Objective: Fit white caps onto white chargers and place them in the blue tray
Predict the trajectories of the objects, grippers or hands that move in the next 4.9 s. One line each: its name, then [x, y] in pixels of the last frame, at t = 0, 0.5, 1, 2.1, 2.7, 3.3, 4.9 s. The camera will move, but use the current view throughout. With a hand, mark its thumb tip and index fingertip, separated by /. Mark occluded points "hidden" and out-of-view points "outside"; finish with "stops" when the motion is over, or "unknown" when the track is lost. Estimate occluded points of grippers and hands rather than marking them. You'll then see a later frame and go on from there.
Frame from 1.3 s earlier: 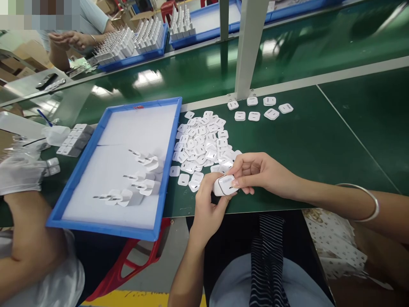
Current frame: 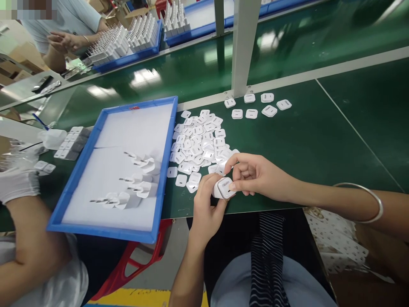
white charger: [220, 189] [214, 193] [210, 199] [216, 195] [217, 197] [216, 209] hidden
white square cap: [227, 188] [215, 191] [212, 196] [219, 193] [219, 195] [224, 205] hidden
left hand: [230, 192]/[226, 179] [227, 197]/[219, 180] [228, 204]/[217, 185] [235, 201]/[225, 186] [236, 201]/[226, 186] [236, 219]/[215, 198] unknown
right hand: [231, 189]/[227, 177] [221, 186]/[221, 179] [224, 172]/[221, 181] [224, 197]/[226, 186] [226, 200]/[226, 190] [229, 190]/[225, 188] [323, 138]/[329, 112]

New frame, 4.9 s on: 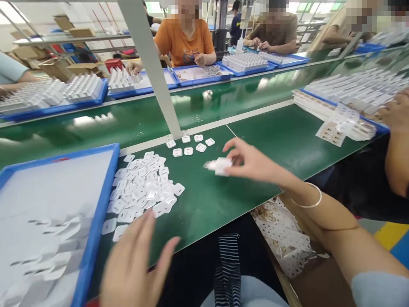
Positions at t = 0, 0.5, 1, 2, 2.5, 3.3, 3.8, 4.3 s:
white charger: [220, 166] [167, 232] [174, 236] [170, 236] [170, 237] [174, 237] [169, 237] [167, 245]
white square cap: hidden [179, 194] [173, 216] [172, 224] [172, 233] [178, 233] [174, 235] [168, 243]
right hand: [228, 170]/[227, 153] [179, 196]/[179, 186] [172, 223]/[180, 211] [170, 225]/[184, 224] [171, 234]/[186, 231] [177, 234]/[191, 227] [173, 235]/[198, 227] [168, 227]/[188, 237]

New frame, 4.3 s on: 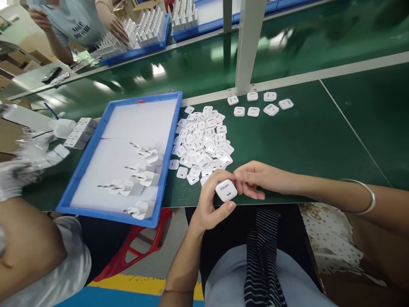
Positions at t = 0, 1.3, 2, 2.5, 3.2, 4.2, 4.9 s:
white charger: [224, 191] [129, 214] [134, 214] stops
white charger: [116, 187] [116, 187] [116, 187] [113, 214] [121, 214] stops
white charger: [128, 188] [128, 188] [128, 188] [128, 188] [98, 213] [103, 217] [101, 216]
left hand: [237, 203]/[238, 183] [131, 227]/[143, 201] [113, 200]/[89, 185] [119, 197]/[120, 191] [107, 214]/[113, 192] [122, 218]/[131, 203] [110, 219]/[114, 197]
right hand: [230, 176]/[243, 192] [237, 163]/[241, 174] [238, 166]/[241, 176] [238, 169]/[242, 179] [238, 171]/[240, 179] stops

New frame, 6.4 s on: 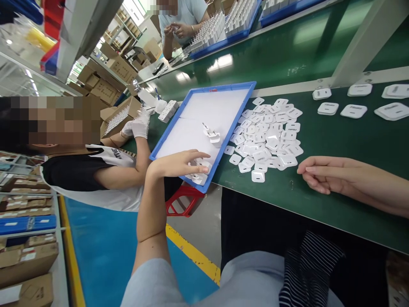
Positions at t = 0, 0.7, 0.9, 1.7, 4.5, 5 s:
white charger: [210, 133] [210, 131] [199, 136] [187, 153] stops
left hand: [210, 170]/[212, 158] [209, 137]/[217, 129] [200, 140]/[203, 134] [209, 140]/[213, 120] unknown

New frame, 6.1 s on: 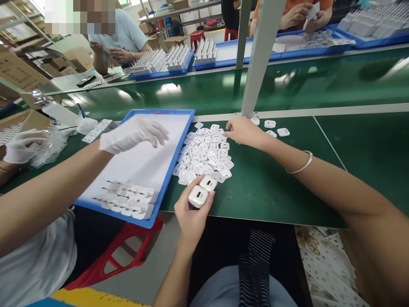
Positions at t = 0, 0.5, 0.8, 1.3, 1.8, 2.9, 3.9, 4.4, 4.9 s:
pair of white chargers: [203, 190] [186, 181] [209, 180] [223, 177] [224, 179] [225, 180] [222, 177] [226, 181] [226, 177]
white square cap: hidden [224, 135] [226, 149] [241, 160] [232, 171] [232, 172] [229, 171] [235, 178] [232, 169]
white square cap: hidden hidden hidden hidden hidden hidden hidden [231, 163] [227, 181]
left hand: [210, 191]/[201, 178] [202, 182]/[192, 168] [227, 188]/[218, 169] [233, 179]/[227, 163] [230, 178]/[226, 165] [234, 180]/[229, 166] [234, 178]/[227, 164] [240, 188]/[235, 170] [232, 179]/[231, 164]
right hand: [221, 138]/[225, 134] [225, 138]/[225, 132] [224, 154]/[230, 148] [244, 161]/[240, 154] [233, 171]/[234, 165] [231, 174]/[240, 167] [227, 174]/[237, 167] [233, 166]/[238, 167] [230, 180]/[241, 190]

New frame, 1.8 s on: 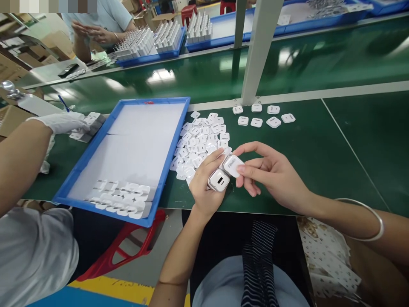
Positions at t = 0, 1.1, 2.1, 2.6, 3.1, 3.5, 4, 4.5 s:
white square cap: hidden hidden hidden [232, 156] [229, 176] stops
left hand: [231, 172]/[226, 159] [235, 174]/[229, 159] [235, 172]/[227, 157] [242, 182]/[236, 164] [233, 173]/[231, 157] [234, 173]/[232, 158] [237, 173]/[233, 158] [238, 173]/[236, 159]
right hand: [235, 166]/[236, 158] [233, 169]/[242, 160] [228, 169]/[238, 160] [234, 159]/[239, 160] [231, 176]/[244, 186] [229, 179]/[242, 189] [230, 179]/[244, 189] [230, 179]/[246, 189]

